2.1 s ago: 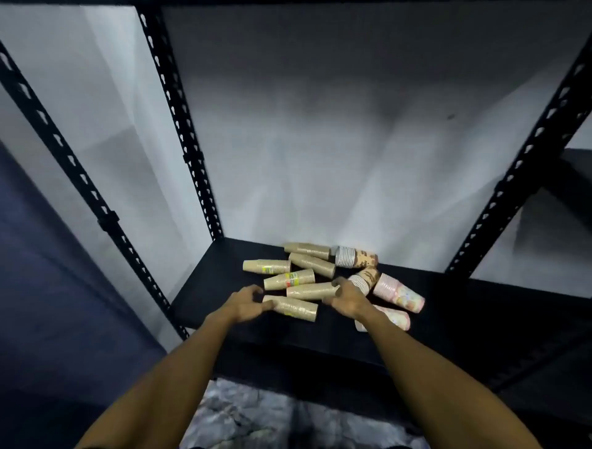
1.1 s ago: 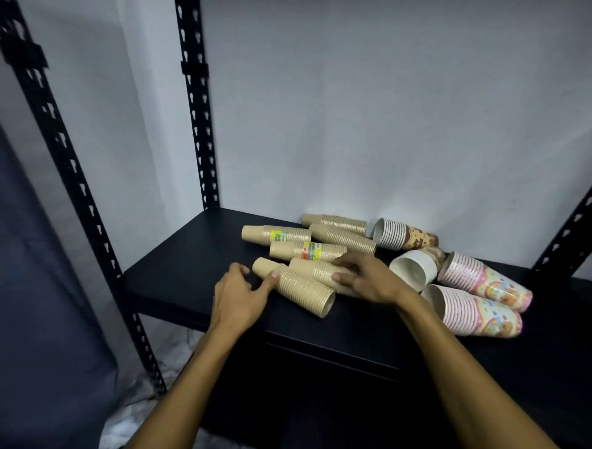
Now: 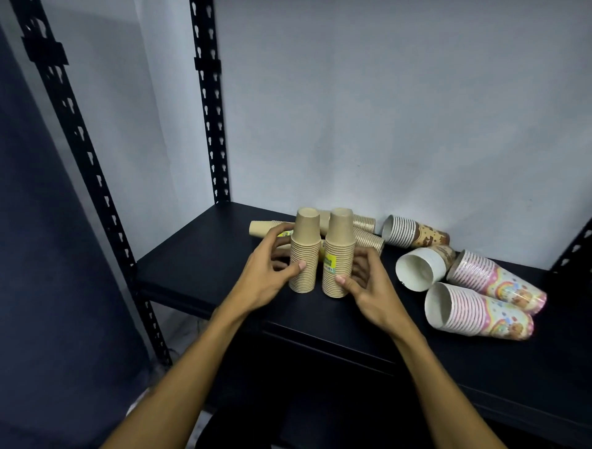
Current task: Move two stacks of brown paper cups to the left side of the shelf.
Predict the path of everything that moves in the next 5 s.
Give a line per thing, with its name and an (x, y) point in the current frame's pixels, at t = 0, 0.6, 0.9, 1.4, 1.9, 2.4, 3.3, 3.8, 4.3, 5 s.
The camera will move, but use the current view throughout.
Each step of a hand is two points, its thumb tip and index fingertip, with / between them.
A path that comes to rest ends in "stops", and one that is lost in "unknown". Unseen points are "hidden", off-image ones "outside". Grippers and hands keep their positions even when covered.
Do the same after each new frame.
stack of plain brown paper cups: (304, 251) (308, 252) (306, 251) (305, 251) (306, 254) (306, 251) (206, 238) (171, 220) (166, 219) (166, 221)
stack of plain brown paper cups: (339, 253) (338, 254) (336, 254) (335, 254) (336, 255) (336, 255) (236, 239) (199, 217) (195, 215) (194, 215)
left hand: (304, 264)/(294, 227) (313, 274)/(299, 251) (302, 275)/(293, 244) (311, 275)/(293, 252) (317, 278)/(294, 254) (314, 282)/(301, 251) (213, 264)/(205, 241) (180, 248)/(163, 228) (175, 249)/(160, 237) (191, 269)/(159, 257)
right hand: (338, 281)/(348, 256) (327, 277)/(343, 260) (331, 278)/(337, 254) (327, 282)/(340, 258) (326, 283)/(348, 253) (328, 282)/(351, 251) (230, 269)/(242, 244) (194, 243)/(205, 226) (192, 241)/(203, 228) (225, 271)/(232, 254)

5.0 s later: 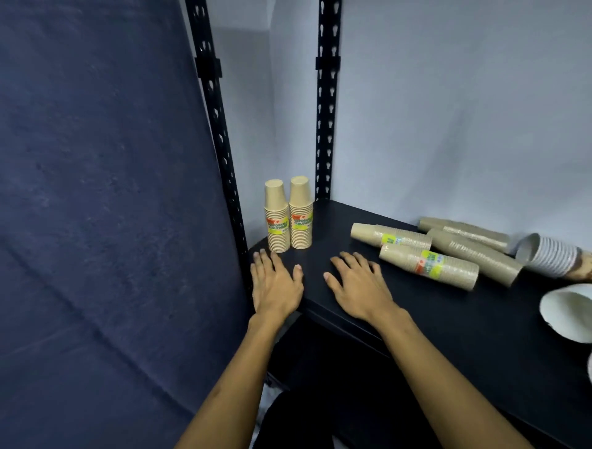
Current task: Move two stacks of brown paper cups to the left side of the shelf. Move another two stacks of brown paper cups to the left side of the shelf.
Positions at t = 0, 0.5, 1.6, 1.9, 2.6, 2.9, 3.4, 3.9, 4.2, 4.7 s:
stack of plain brown paper cups: (391, 238) (391, 238) (427, 240) (428, 243) (424, 245) (423, 244) (421, 244) (404, 248) (340, 248) (281, 233)
stack of plain brown paper cups: (429, 265) (429, 265) (473, 240) (473, 244) (469, 248) (468, 249) (465, 250) (444, 253) (372, 248) (308, 231)
left hand: (296, 264)/(268, 249) (387, 270)/(356, 248) (428, 241)/(429, 193) (434, 262)/(421, 226) (432, 282)/(421, 249) (434, 280)/(417, 246) (427, 275)/(411, 245) (417, 277)/(396, 246) (354, 277)/(332, 246) (296, 258)/(278, 242)
right hand: (327, 272)/(333, 255) (403, 303)/(410, 290) (450, 261)/(456, 242) (450, 267)/(458, 245) (444, 284)/(449, 254) (440, 282)/(452, 250) (442, 281)/(450, 252) (420, 281)/(434, 249) (357, 278)/(366, 245) (299, 262)/(315, 242)

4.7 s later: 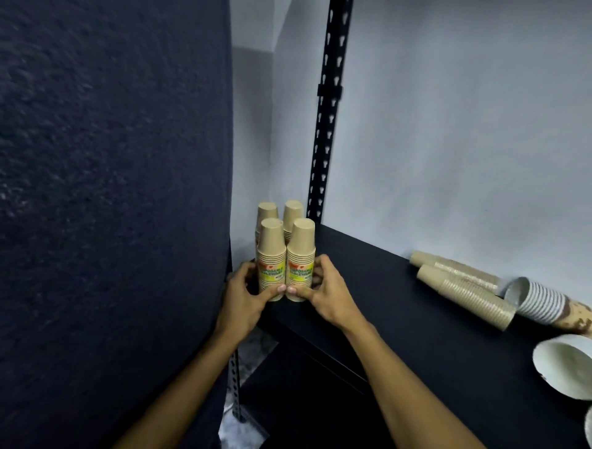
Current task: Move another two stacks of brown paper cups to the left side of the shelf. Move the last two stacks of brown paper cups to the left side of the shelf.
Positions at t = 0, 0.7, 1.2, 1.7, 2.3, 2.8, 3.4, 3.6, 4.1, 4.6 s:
stack of plain brown paper cups: (301, 259) (302, 253) (301, 251) (308, 249) stops
stack of plain brown paper cups: (455, 270) (455, 270) (455, 270) (455, 270) (455, 270) (455, 270) (451, 269) (437, 256) (428, 266) (431, 271)
stack of plain brown paper cups: (466, 296) (466, 296) (466, 296) (466, 296) (466, 296) (466, 296) (458, 290) (457, 281) (473, 284) (472, 284)
left hand: (285, 287)/(266, 268) (285, 284)/(267, 262) (288, 280)/(272, 259) (284, 297)/(255, 274) (372, 341)/(356, 312) (436, 305)/(405, 269) (428, 257)/(415, 252) (415, 246)/(412, 236) (431, 245)/(443, 227) (448, 284)/(429, 264)
right hand: (287, 291)/(306, 270) (290, 282)/(303, 260) (295, 279)/(306, 264) (312, 300)/(331, 283) (425, 347)/(433, 328) (469, 324)/(477, 315) (471, 314)/(485, 288) (471, 309)/(486, 285) (464, 303)/(473, 288) (457, 310)/(474, 280)

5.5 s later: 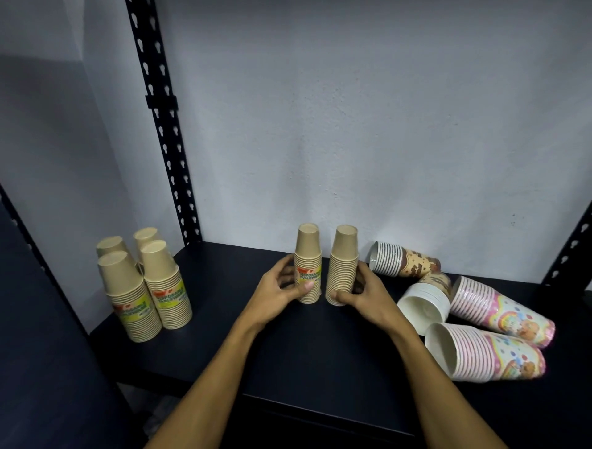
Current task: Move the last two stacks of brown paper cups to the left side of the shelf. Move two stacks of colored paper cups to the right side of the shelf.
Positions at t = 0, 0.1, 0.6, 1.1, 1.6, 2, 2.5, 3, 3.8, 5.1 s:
stack of plain brown paper cups: (308, 263) (308, 264) (310, 264) (310, 266) (305, 271) (265, 292) (163, 321) (150, 309) (169, 326) (169, 326)
stack of plain brown paper cups: (342, 266) (341, 266) (342, 267) (339, 269) (334, 272) (296, 288) (204, 303) (191, 294) stops
left hand: (313, 285)/(302, 256) (315, 284)/(298, 256) (313, 282)/(305, 262) (311, 284)/(304, 265) (305, 290)/(298, 269) (266, 313)/(261, 290) (173, 340)/(166, 315) (158, 333)/(141, 318) (170, 354)/(138, 341) (369, 383)/(345, 336)
right hand: (329, 299)/(339, 265) (326, 297)/(337, 268) (324, 294)/(340, 266) (325, 293)/(336, 267) (321, 305)/(328, 273) (283, 324)/(292, 287) (192, 344)/(205, 302) (180, 333)/(191, 296) (210, 348)/(225, 319) (425, 421)/(412, 396)

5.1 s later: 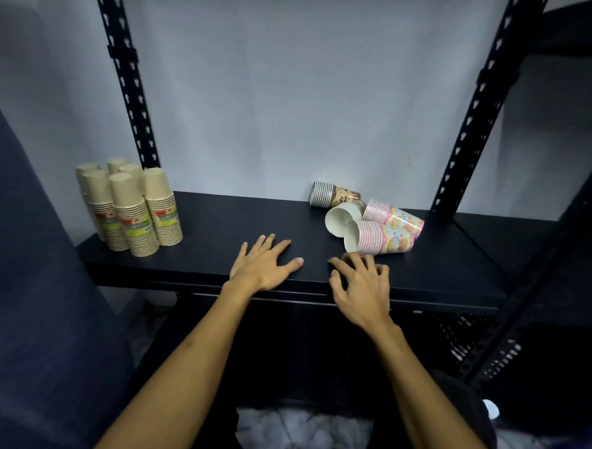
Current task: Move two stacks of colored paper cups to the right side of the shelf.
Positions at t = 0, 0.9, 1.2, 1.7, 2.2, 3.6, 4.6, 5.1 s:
stack of brown Happy Birthday cups: (345, 218) (347, 217) (348, 221) (349, 218) (347, 219) (353, 220) (427, 220) (427, 219)
stack of pink patterned paper cups: (378, 238) (376, 239) (368, 240) (382, 217) (383, 225) (389, 228) (464, 228) (465, 228)
left hand: (301, 258)/(287, 239) (346, 193)/(330, 203) (357, 205)/(347, 214) (342, 238)/(337, 209) (351, 239)/(339, 209) (350, 238)/(347, 217) (426, 238)/(422, 217) (430, 234)/(424, 214)
right hand: (335, 273)/(331, 266) (395, 226)/(412, 242) (373, 217)/(406, 228) (382, 222)/(410, 200) (374, 241)/(393, 215) (371, 246)/(394, 229) (442, 242)/(476, 226) (443, 244)/(474, 224)

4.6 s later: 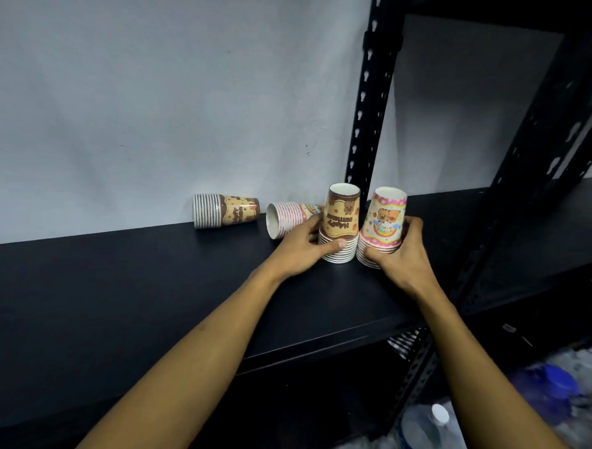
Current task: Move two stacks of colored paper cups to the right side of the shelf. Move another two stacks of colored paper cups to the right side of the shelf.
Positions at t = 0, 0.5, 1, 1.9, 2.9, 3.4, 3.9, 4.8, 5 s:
stack of brown Happy Birthday cups: (226, 210) (226, 210) (226, 210) (226, 210) (218, 207) (180, 205) (183, 211) (189, 212) (192, 213)
stack of pink patterned paper cups: (294, 218) (294, 218) (294, 218) (294, 218) (274, 210) (256, 199) (236, 207) (225, 209) (222, 210)
left hand: (343, 248)/(334, 220) (347, 243)/(336, 216) (345, 245)/(327, 222) (271, 262)/(267, 237) (213, 210)/(201, 191) (184, 217)/(167, 201) (188, 230)/(170, 203) (195, 234)/(179, 200) (192, 234)/(181, 206)
right hand: (361, 250)/(394, 222) (364, 252)/(391, 221) (365, 254)/(390, 219) (316, 287)/(321, 278) (272, 187)/(302, 197) (253, 209)/(281, 195) (233, 233)/(247, 201) (216, 236)/(239, 198) (220, 236)/(237, 203)

